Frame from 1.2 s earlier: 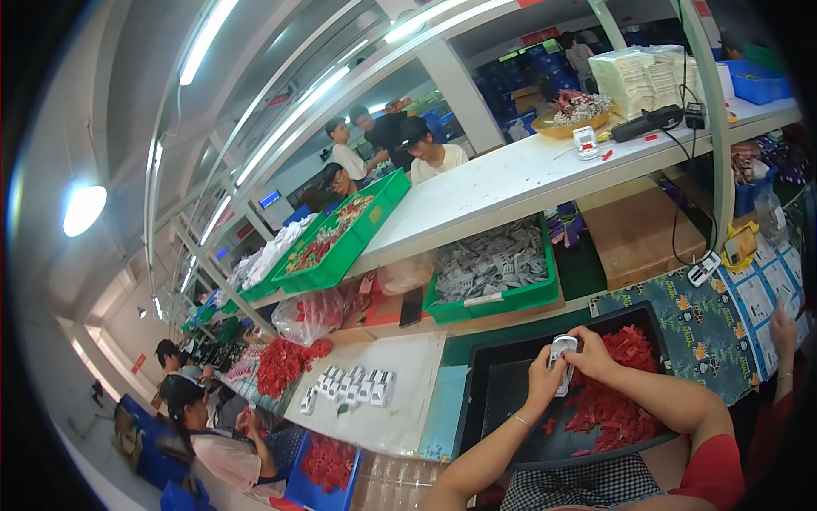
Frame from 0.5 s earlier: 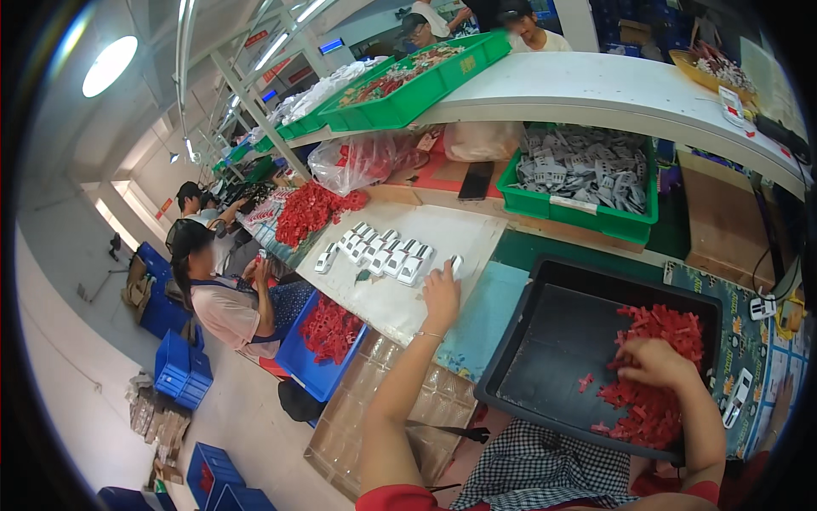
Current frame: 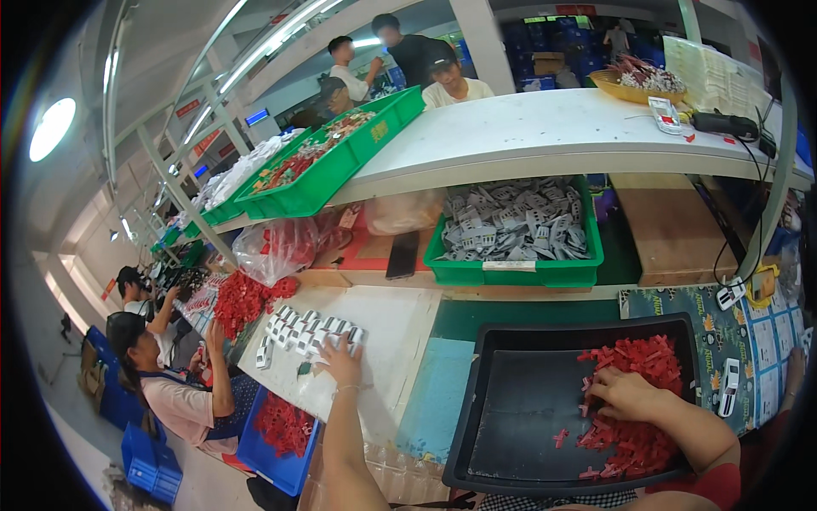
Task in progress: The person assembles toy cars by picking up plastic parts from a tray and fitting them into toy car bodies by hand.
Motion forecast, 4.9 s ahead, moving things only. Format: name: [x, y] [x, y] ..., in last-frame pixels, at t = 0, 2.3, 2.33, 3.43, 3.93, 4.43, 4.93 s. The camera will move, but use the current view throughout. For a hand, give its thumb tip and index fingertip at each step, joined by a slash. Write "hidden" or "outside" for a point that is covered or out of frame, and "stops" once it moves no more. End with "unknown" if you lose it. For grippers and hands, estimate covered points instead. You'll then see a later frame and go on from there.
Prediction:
white toy car body: [728, 387] [587, 376] [586, 376] [608, 378] [605, 383] [597, 384] [579, 379]
left hand: [361, 351]/[344, 335] [559, 353]/[568, 350] [558, 352]/[568, 350] [574, 354]/[580, 345] [580, 362]/[579, 356] [575, 367]/[573, 356] [560, 356]/[559, 347]
right hand: [601, 417]/[590, 398] [575, 373]/[579, 368] [575, 374]/[579, 368] [587, 365]/[598, 348] [582, 365]/[584, 338] [580, 365]/[581, 346] [576, 357]/[578, 338]

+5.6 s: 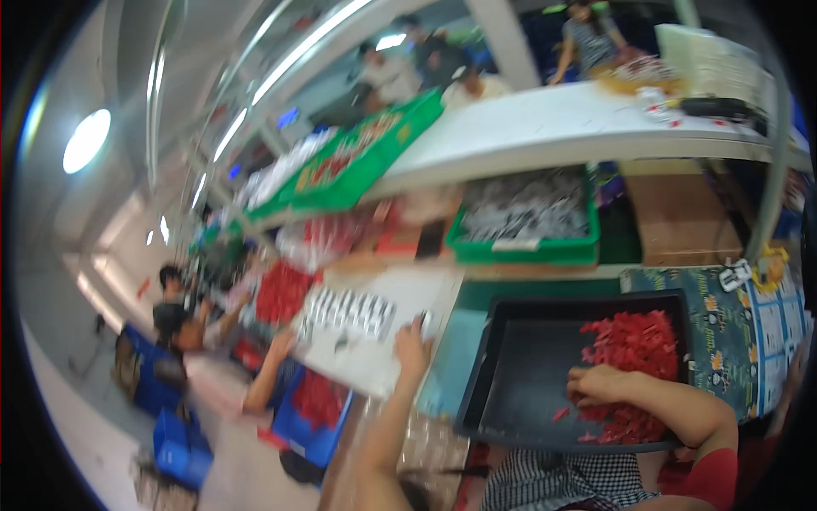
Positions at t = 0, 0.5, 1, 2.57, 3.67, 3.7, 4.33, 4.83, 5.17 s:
white toy car body: [424, 323] [391, 319] [385, 323] stops
left hand: [431, 338]/[418, 316] [398, 328]/[384, 315] [464, 330]/[463, 310] [587, 331]/[593, 334] [577, 324]/[578, 340] [576, 324]/[578, 340] [574, 319]/[578, 337] [583, 307]/[588, 305] [721, 357]/[735, 354]
right hand: [579, 407]/[574, 396] [593, 411]/[590, 398] [564, 421]/[550, 399] [596, 328]/[603, 321] [594, 335]/[591, 326] [593, 336]/[591, 326] [589, 338]/[589, 328] [560, 358]/[557, 355] [575, 372]/[574, 362]

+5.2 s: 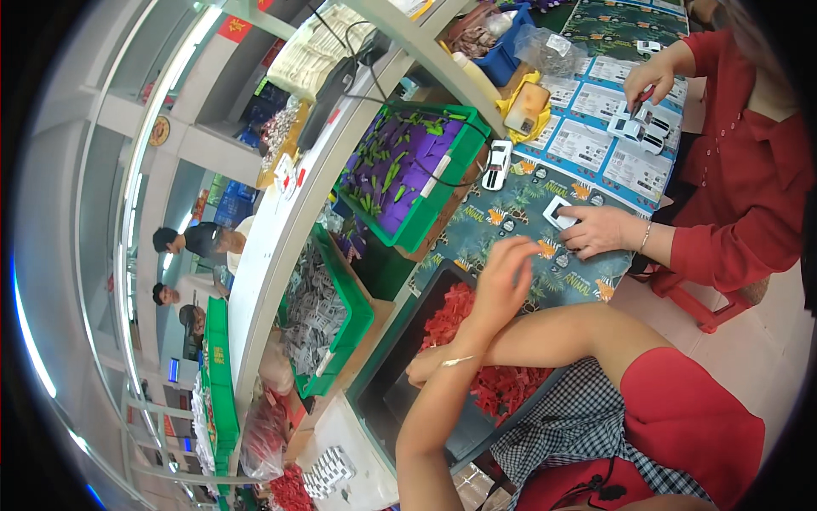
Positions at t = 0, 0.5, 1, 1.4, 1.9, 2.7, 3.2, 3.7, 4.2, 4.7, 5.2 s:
white toy car body: [562, 215] [572, 228] [403, 348] [395, 371] [403, 372] [403, 377] [412, 375] [415, 372] [401, 380] [349, 442] hidden
left hand: [528, 264]/[537, 248] [577, 263]/[593, 226] [393, 355]/[386, 333] [378, 369]/[388, 350] [392, 365]/[399, 348] [402, 365]/[401, 350] [409, 363]/[407, 355] [413, 360]/[410, 354] [398, 369]/[394, 359] [368, 439]/[348, 436] [293, 447]/[262, 426]
right hand: [450, 383]/[442, 378] [440, 389]/[438, 386] [413, 341]/[411, 336] [404, 361]/[399, 359] [409, 366]/[406, 365] [408, 366]/[394, 355] [411, 362]/[398, 344] [416, 357]/[404, 345] [409, 353]/[396, 338] [473, 378]/[458, 376] [464, 366]/[457, 369]

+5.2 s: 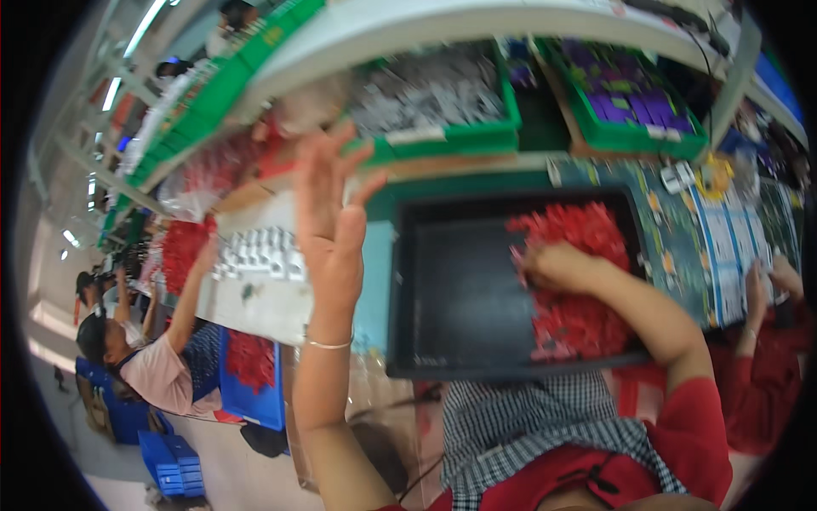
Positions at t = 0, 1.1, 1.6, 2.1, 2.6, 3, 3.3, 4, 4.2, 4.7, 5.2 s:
white toy car body: hidden hidden hidden hidden hidden [701, 287] [685, 267] [537, 208] [473, 223] [527, 243] [527, 249]
small red plastic part: hidden hidden hidden hidden hidden hidden hidden hidden [540, 198] [521, 226] hidden
right hand: [538, 278]/[528, 274] [501, 271]/[498, 269] [515, 266]/[512, 260] [495, 274]/[492, 268] [492, 265]/[493, 256] [498, 281]/[497, 268] [500, 297]/[496, 283] [544, 213]/[541, 207] [551, 201]/[552, 198] [533, 231]/[533, 226] [533, 230]/[532, 226]

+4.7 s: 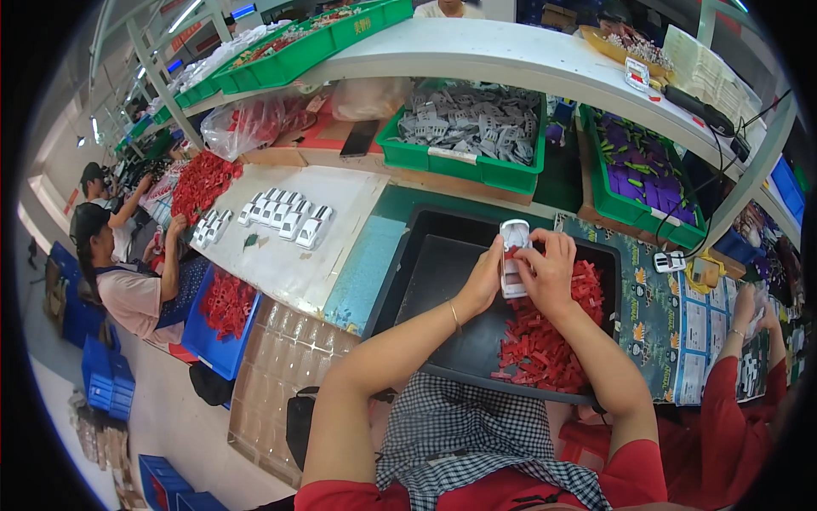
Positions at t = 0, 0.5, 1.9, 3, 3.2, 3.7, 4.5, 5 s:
white toy car body: [514, 258] [513, 262] [516, 268] [305, 209] [299, 217] stops
small red plastic parts: hidden hidden hidden hidden hidden [481, 313] [490, 271] [495, 242]
left hand: [498, 237]/[522, 244] [506, 246]/[523, 247] [522, 265]/[520, 259] [310, 220]/[296, 206] [341, 215]/[334, 198] [237, 505]/outside [547, 298]/[570, 281] [498, 252]/[498, 233]
right hand: [522, 260]/[523, 255] [522, 260]/[522, 255] [530, 259]/[533, 245] [521, 333]/[514, 315] [517, 346]/[508, 334] [487, 322]/[490, 310] [508, 241]/[525, 243] [493, 247]/[498, 253]

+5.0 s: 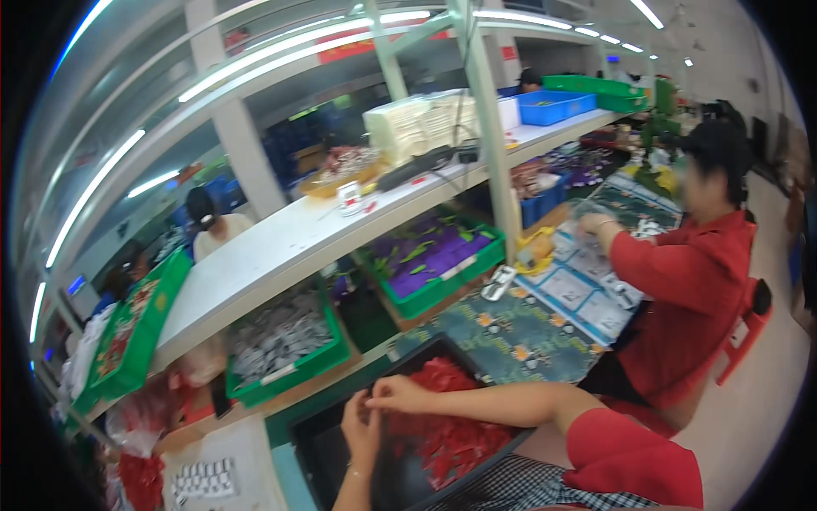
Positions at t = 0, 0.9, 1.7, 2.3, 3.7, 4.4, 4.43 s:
small red plastic parts: [369, 400] [388, 398] [391, 400] [393, 397] hidden hidden hidden
left hand: [376, 405]/[365, 393] [379, 397]/[383, 388] [390, 403]/[391, 393] [391, 401]/[394, 393] [383, 394]/[391, 392] [369, 420]/[379, 417] [370, 419]/[380, 416]
right hand: [370, 405]/[379, 404] [393, 402]/[393, 395] [396, 405]/[392, 397] [396, 402]/[394, 395] [396, 403]/[396, 396] [385, 427]/[384, 420] [386, 426]/[385, 419]

